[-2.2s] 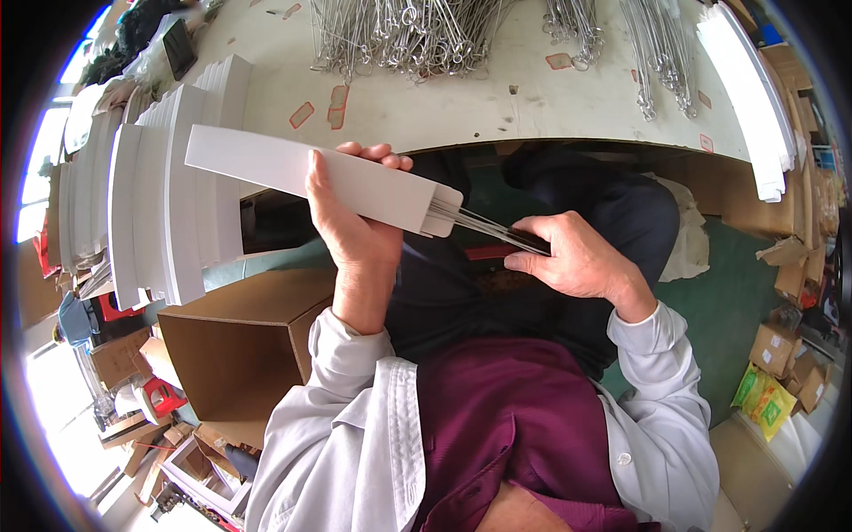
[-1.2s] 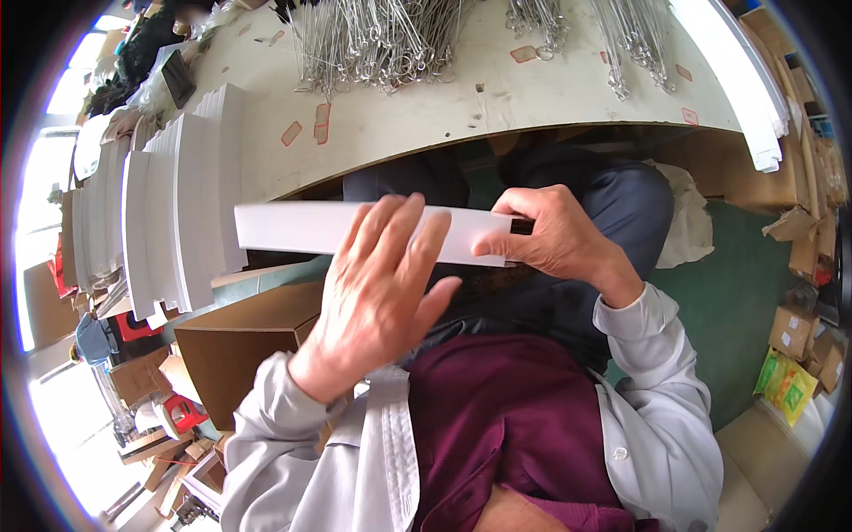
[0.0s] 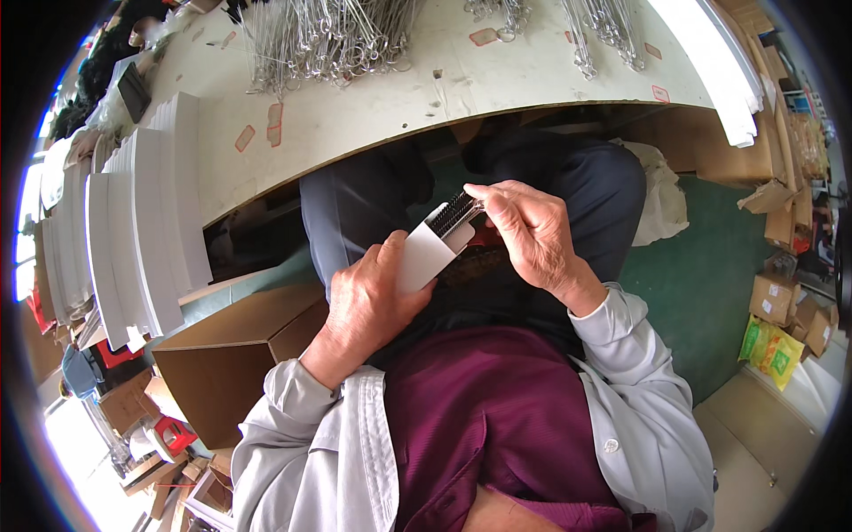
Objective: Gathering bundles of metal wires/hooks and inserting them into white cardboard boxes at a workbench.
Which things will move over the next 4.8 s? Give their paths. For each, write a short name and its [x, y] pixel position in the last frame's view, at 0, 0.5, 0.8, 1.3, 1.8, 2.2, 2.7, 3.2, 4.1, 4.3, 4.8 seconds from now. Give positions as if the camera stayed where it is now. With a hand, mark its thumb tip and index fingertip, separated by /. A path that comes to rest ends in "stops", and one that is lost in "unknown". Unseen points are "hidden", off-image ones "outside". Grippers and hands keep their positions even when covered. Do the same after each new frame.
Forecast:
long white cardboard box: [389, 282] [398, 277] [398, 277] [400, 273] [407, 276] [408, 277] [407, 271] [406, 267] [420, 263] stops
bundle of wire brushes: [455, 213] [456, 210] [452, 211] [449, 210] [449, 215] [442, 217] [444, 215] [432, 218] hidden hidden hidden
left hand: [426, 279]/[402, 233] [429, 282]/[404, 234] [430, 277]/[403, 233] [429, 277]/[403, 231] [431, 281]/[409, 235] [433, 282]/[409, 236] [434, 276]/[408, 231] [430, 273]/[402, 230] [447, 269]/[423, 225] [447, 270]/[426, 232] [448, 268]/[416, 212]
right hand: [477, 206]/[472, 190] [491, 199]/[472, 193] [494, 200]/[474, 192] [491, 212]/[474, 200] [465, 219]/[475, 212] [453, 226]/[459, 221] [462, 223]/[466, 213] [447, 247]/[446, 221] [448, 249]/[444, 227] [447, 248]/[443, 230] [429, 254]/[433, 248]

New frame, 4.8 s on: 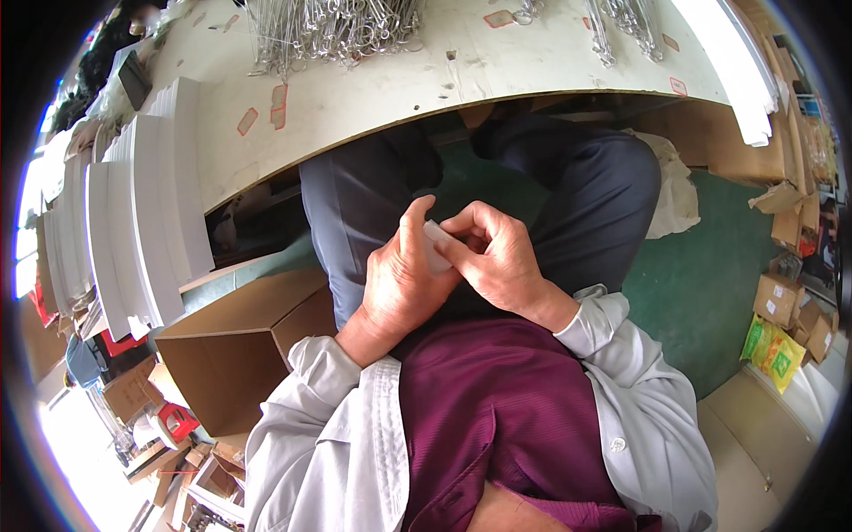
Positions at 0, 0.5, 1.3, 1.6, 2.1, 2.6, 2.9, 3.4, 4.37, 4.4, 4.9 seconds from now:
long white cardboard box: [434, 250] [435, 254] [427, 254] [419, 253] [377, 295] [84, 276] [80, 254] stops
left hand: [458, 256]/[427, 197] [454, 264]/[428, 227] [447, 263]/[416, 220] [440, 262]/[410, 218] [397, 285]/[387, 262] [138, 221]/[123, 209] [106, 221]/[96, 219] [109, 212]/[92, 205] [254, 126]/[247, 118] stops
right hand: [439, 241]/[444, 234] [450, 230]/[452, 228] [441, 251]/[436, 216] [429, 261]/[423, 215] [444, 205]/[433, 182] [496, 68]/[495, 63] [489, 67]/[489, 63] [487, 69]/[486, 67] [468, 80]/[471, 84] [470, 80]/[474, 83] [493, 77]/[493, 79]

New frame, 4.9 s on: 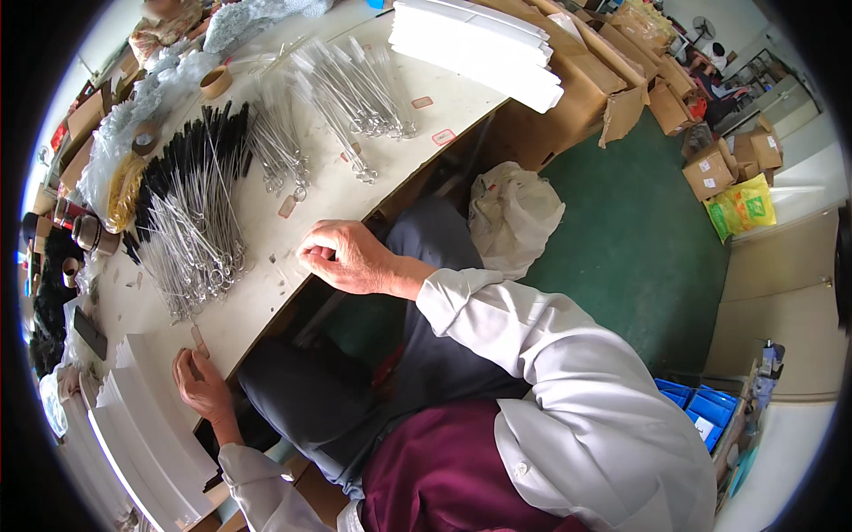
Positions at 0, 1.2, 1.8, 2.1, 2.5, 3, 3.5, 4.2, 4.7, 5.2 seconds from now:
long white cardboard box: [473, 53] [461, 57] [376, 61] [240, 239] [242, 373] [245, 387] [249, 398] [250, 392] [250, 382] [241, 358]
right hand: [306, 255]/[309, 256] [519, 95]/[520, 74] [459, 114]/[465, 76] [379, 233]/[351, 182] [343, 329]/[299, 302] [327, 328]/[309, 290] [315, 335]/[315, 314] [322, 331]/[298, 291] [333, 330]/[293, 300] [310, 315]/[275, 287]

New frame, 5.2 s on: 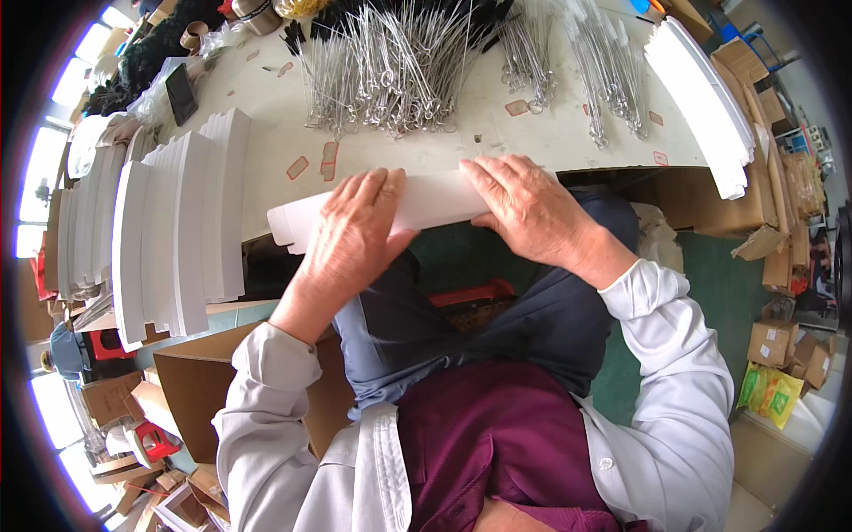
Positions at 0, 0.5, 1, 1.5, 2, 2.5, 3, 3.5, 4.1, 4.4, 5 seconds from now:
long white cardboard box: [413, 202] [412, 154] [410, 164] [410, 166] [419, 192] [397, 277] [405, 307] [412, 311] [433, 298] [435, 295] [441, 298]
left hand: [407, 230]/[404, 170] [418, 180]/[404, 137] [410, 198]/[394, 153] [362, 215]/[354, 164] [333, 243]/[329, 199] [426, 277]/[405, 242] [436, 303]/[419, 248] [450, 304]/[436, 267] [458, 303]/[427, 261] [461, 303]/[429, 263] [458, 310]/[437, 277]
right hand: [479, 211]/[469, 163] [478, 166]/[464, 130] [480, 187]/[469, 140] [468, 197]/[468, 141] [514, 185]/[506, 150] [484, 230]/[484, 190] [460, 260]/[455, 255] [447, 290]/[450, 285] [451, 285]/[446, 276] [444, 281]/[445, 274] [450, 276]/[456, 286]

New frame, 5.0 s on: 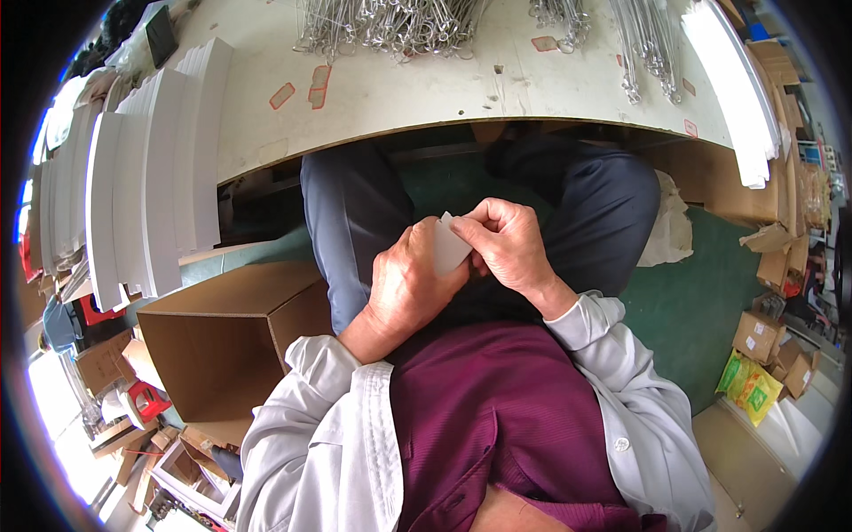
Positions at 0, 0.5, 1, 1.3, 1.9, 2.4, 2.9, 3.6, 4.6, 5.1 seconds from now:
long white cardboard box: [446, 249] [440, 245] [432, 244] [416, 250] [246, 132] [256, 108] stops
bunch of black-tipped wire brushes: hidden hidden hidden hidden hidden hidden hidden outside outside [501, 106]
left hand: [460, 260]/[438, 222] [456, 255]/[433, 218] [445, 252]/[428, 216] [438, 263]/[411, 215] [269, 89]/[232, 104] [385, 20]/[376, 9] [449, 50]/[427, 41] [435, 46]/[434, 45] unknown
right hand: [454, 222]/[460, 234] [448, 246]/[445, 223] [442, 252]/[437, 218] [462, 211]/[453, 188] [514, 79]/[515, 73] [515, 83]/[514, 80] [511, 84]/[512, 80] [509, 84]/[511, 81] [525, 69]/[523, 74] [510, 126]/[459, 136]

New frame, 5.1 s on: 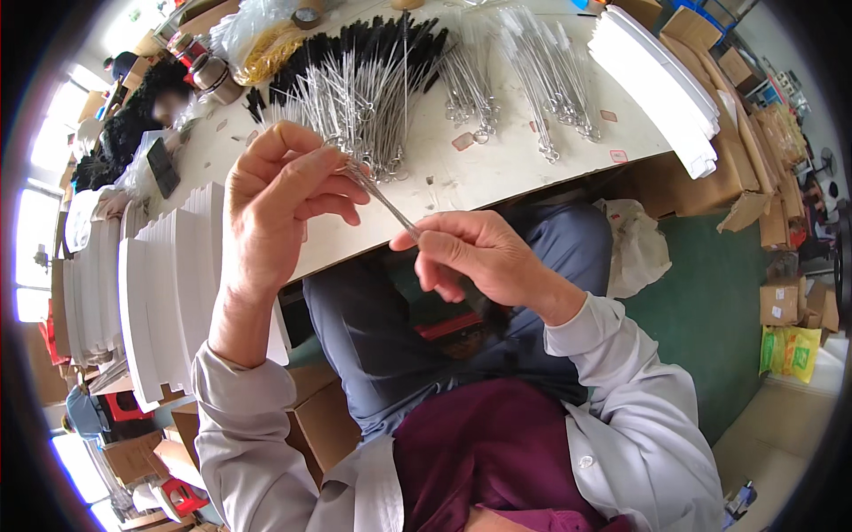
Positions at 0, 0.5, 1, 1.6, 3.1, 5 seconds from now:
bunch of black-tipped wire brushes: [410, 229] [557, 178] [567, 174] [566, 167] [474, 127] [455, 233]
bunch of white-tipped wire brushes: hidden hidden [472, 88] [469, 83] [316, 127] [434, 222]
left hand: [319, 150]/[327, 159] [440, 152]/[433, 150] [477, 152]/[466, 152] [485, 117]/[477, 118] [167, 55]/[210, 42] [379, 259]/[370, 244]
right hand: [424, 239]/[397, 253] [552, 169]/[539, 180] [566, 160]/[550, 172] [565, 148]/[548, 160] [471, 92]/[457, 104] [465, 239]/[462, 235]

